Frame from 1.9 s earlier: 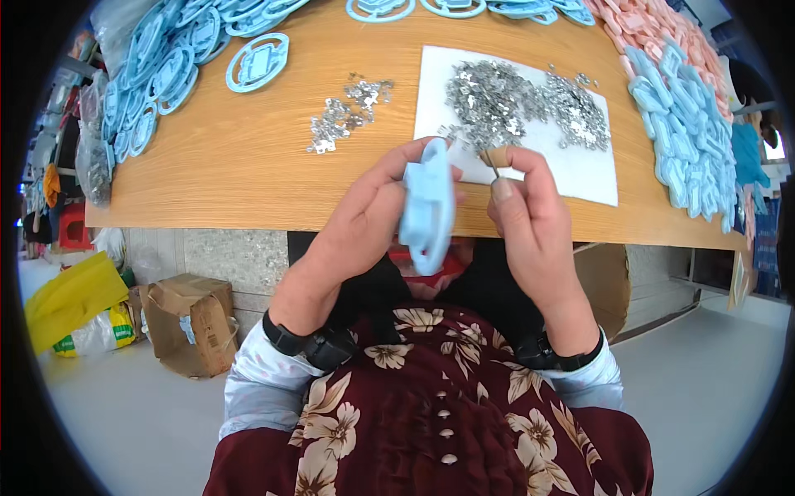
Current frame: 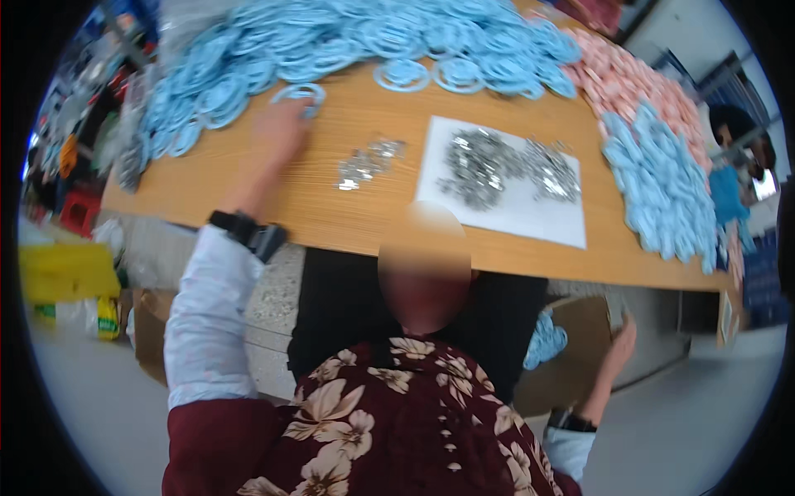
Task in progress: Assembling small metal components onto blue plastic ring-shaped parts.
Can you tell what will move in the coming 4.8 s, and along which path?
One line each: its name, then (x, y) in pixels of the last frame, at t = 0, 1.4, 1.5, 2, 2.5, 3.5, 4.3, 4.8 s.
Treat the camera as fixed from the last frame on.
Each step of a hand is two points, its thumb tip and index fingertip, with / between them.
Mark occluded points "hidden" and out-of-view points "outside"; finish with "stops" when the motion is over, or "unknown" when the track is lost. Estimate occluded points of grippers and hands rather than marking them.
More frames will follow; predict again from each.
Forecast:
blue plastic ring part: (299, 99) (463, 231) (460, 235) (478, 243) (466, 203) (461, 200) (449, 192) (449, 201)
small thin screwdriver: hidden (545, 206) (546, 211) (538, 209) (527, 206) (530, 207) (525, 210) (515, 228)
small metal contact plate: hidden hidden hidden hidden (498, 232) (497, 227) (491, 223) (488, 247)
left hand: (308, 118)/(306, 99) (446, 214)/(456, 222) (451, 219)/(460, 227) (490, 210)/(492, 217) (456, 169)/(469, 181) (454, 189)/(465, 192) (433, 174)/(449, 181) (451, 192)/(459, 181)
right hand: (626, 323)/(619, 314) (540, 208)/(542, 205) (541, 209)/(542, 208) (546, 202)/(547, 205) (502, 230)/(500, 232) (505, 228)/(499, 227) (497, 226)/(496, 219) (495, 247)/(490, 244)

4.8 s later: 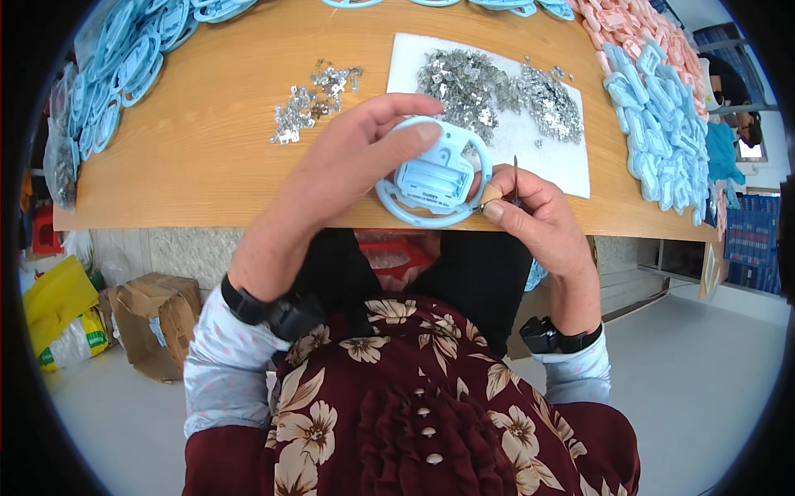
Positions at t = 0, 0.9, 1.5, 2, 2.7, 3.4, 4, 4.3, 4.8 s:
blue plastic ring part: (435, 172) (443, 187) (444, 188) (447, 187) (449, 188) (455, 209) (398, 169) (407, 182) (397, 220)
small thin screwdriver: (515, 181) (503, 150) hidden hidden hidden (502, 160) (468, 167) (484, 155) (486, 146)
left hand: (428, 138)/(438, 118) (449, 173)/(445, 149) (450, 170)/(449, 145) (449, 171)/(448, 147) (452, 173)/(450, 145) (438, 179)/(459, 134) (398, 143)/(448, 144) (410, 155)/(457, 161) (374, 167)/(412, 149)
right hand: (490, 207)/(482, 201) (484, 173)/(491, 173) (478, 207)/(474, 171) (499, 206)/(481, 172) (502, 199)/(489, 171) (500, 179)/(486, 190) (460, 181)/(465, 139) (445, 167)/(451, 144) (482, 160)/(462, 160)

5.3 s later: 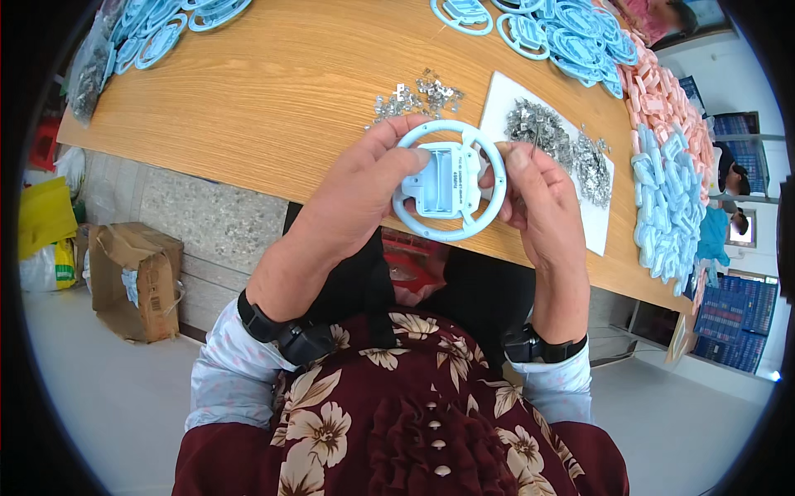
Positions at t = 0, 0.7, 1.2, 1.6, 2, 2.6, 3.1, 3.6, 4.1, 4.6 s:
blue plastic ring part: (448, 181) (443, 195) (448, 201) (447, 202) (482, 213) (454, 210) (452, 212) (457, 213) (453, 220) (458, 220)
small thin screwdriver: (552, 201) (548, 204) (528, 178) (502, 127) (560, 146) (525, 207) (471, 216) (522, 212) (509, 216) (514, 215)
small metal contact plate: hidden hidden hidden hidden (516, 164) (489, 192) hidden hidden hidden hidden
left hand: (422, 153)/(434, 130) (439, 173)/(440, 146) (446, 180)/(446, 157) (446, 180)/(447, 154) (499, 178)/(498, 170) (450, 164)/(465, 158) (445, 160)/(457, 158) (447, 161)/(464, 157) (443, 169)/(459, 166) (448, 169)/(464, 167)
right hand: (509, 154)/(488, 164) (532, 200)/(537, 187) (514, 173)/(519, 164) (508, 151)/(507, 147) (528, 161)/(520, 162) (496, 203)/(500, 189) (488, 217)/(489, 198) (502, 212)/(510, 186) (490, 215)/(493, 204) (487, 210)/(491, 201)

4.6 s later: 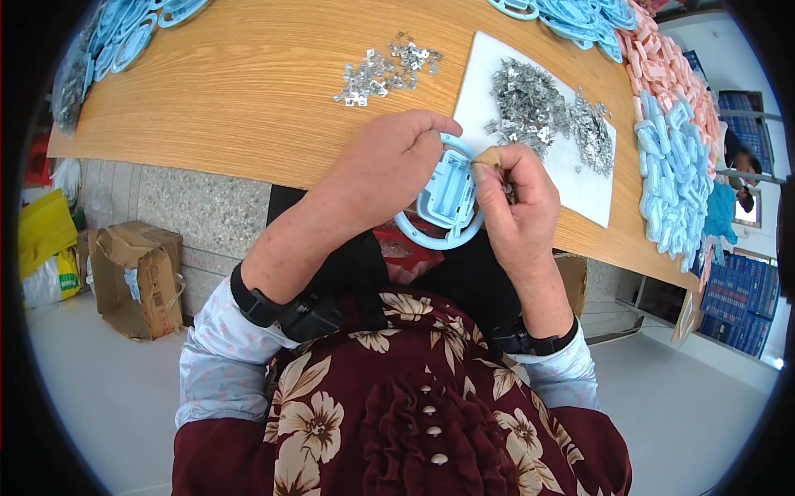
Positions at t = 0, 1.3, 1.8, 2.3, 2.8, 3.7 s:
blue plastic ring part: (443, 191) (449, 193) (441, 183) (424, 176) (511, 190) (404, 235)
small thin screwdriver: (504, 184) (544, 164) hidden hidden hidden (425, 76)
left hand: (428, 136)/(448, 133) (436, 140)/(458, 130) (452, 148)/(477, 150) (445, 153)/(484, 169) (481, 168)/(492, 127) (418, 191)/(425, 195)
right hand: (475, 179)/(479, 169) (500, 172)/(480, 165) (505, 171)/(497, 146) (479, 181)/(480, 147) (524, 227)/(523, 194) (426, 93)/(433, 84)

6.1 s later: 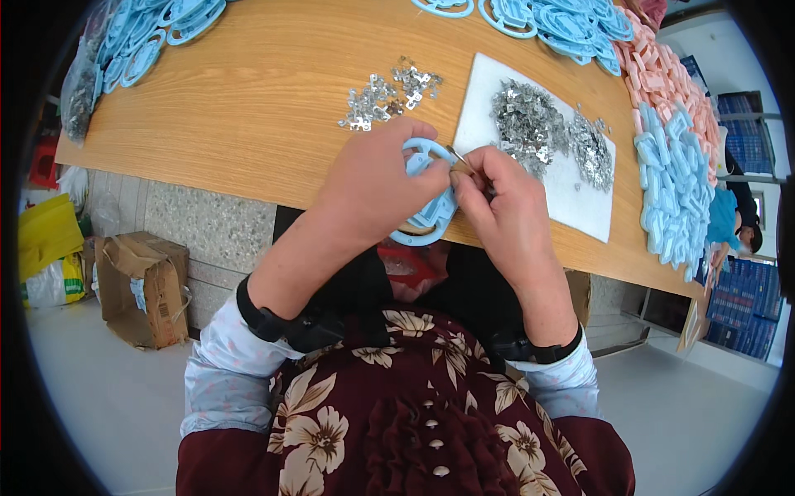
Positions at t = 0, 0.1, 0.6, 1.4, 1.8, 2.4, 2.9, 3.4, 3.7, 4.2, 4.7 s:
blue plastic ring part: (425, 195) (427, 193) (426, 194) (441, 196) (411, 178) (447, 197) (581, 326) hidden hidden hidden hidden
small thin screwdriver: (470, 166) (471, 164) (485, 162) (513, 159) hidden hidden hidden hidden hidden hidden hidden
blue plastic ring part: hidden hidden hidden hidden hidden hidden hidden hidden (168, 39) (285, 22) (285, 22)
blue plastic ring part: hidden hidden hidden hidden hidden hidden hidden (203, 5) outside (225, 23) (225, 23)
left hand: (438, 158)/(427, 140) (436, 157)/(424, 138) (418, 141)/(423, 138) (430, 172)/(442, 150) (424, 167)/(448, 147) (468, 182)/(482, 169) (485, 81)/(474, 55) (209, 13)/outside (236, 34)/(207, 5) outside (205, 109)/(151, 104)
right hand: (460, 181)/(468, 174) (468, 179)/(472, 166) (474, 210)/(457, 178) (511, 184)/(490, 161) (458, 207)/(449, 161) (497, 263)/(509, 202) (600, 322)/(595, 314) (625, 297)/(623, 290) (626, 262)/(619, 247) (615, 258)/(604, 246) (623, 264)/(611, 248)

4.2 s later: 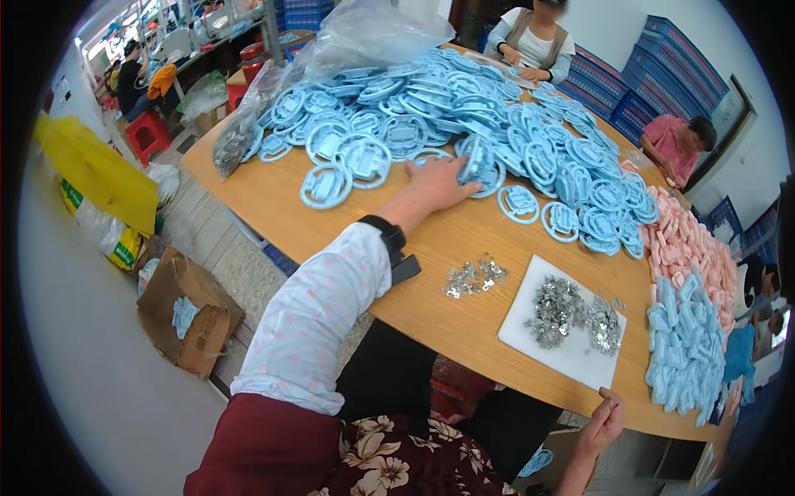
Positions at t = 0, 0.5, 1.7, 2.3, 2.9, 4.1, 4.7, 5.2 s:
small thin screwdriver: hidden hidden hidden hidden hidden (495, 283) (527, 327) (542, 325)
blue plastic ring part: hidden hidden hidden hidden (504, 389) (469, 374) (463, 366) (481, 362)
blue plastic ring part: (476, 161) (480, 179) (495, 185) (484, 193) stops
small metal contact plate: hidden hidden hidden hidden hidden hidden (492, 324) (507, 328)
left hand: (476, 196)/(460, 163) (350, 233)/(307, 201) (469, 207)/(483, 186) (486, 163)/(480, 149) (523, 362)/(524, 364) (485, 345)/(490, 352) (485, 321)/(488, 333) (502, 328)/(499, 334)
right hand: (610, 402)/(604, 395) (615, 406)/(608, 396) (568, 386)/(566, 386) (567, 393)/(567, 390) (537, 391)/(529, 391) (497, 292)/(495, 284) (503, 331)/(507, 321) (516, 334)/(514, 336)

